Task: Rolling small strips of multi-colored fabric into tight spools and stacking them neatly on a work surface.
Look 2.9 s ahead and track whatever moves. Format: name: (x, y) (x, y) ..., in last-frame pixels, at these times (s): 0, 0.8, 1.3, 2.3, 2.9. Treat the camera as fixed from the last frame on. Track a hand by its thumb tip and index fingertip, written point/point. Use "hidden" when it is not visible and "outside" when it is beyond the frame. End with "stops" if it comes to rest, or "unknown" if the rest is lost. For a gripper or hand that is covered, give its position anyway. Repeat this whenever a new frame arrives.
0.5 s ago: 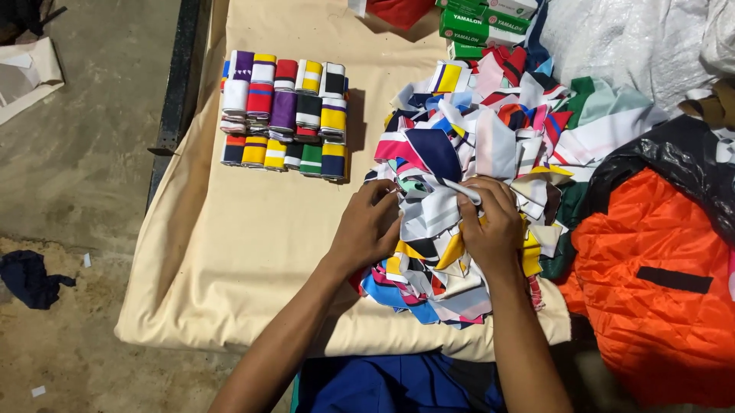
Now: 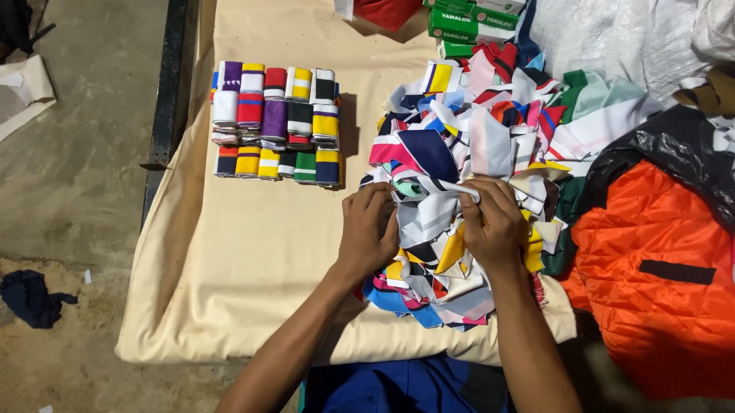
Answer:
white fabric strip: (434, 213) (447, 209) stops
left hand: (399, 213)/(398, 202) (427, 218)/(418, 213) (423, 217)/(416, 219) (421, 221)/(424, 206) (410, 206)/(416, 196)
right hand: (467, 193)/(458, 190) (479, 188)/(472, 197) (484, 193)/(479, 212) (487, 192)/(481, 215) (490, 193)/(479, 207)

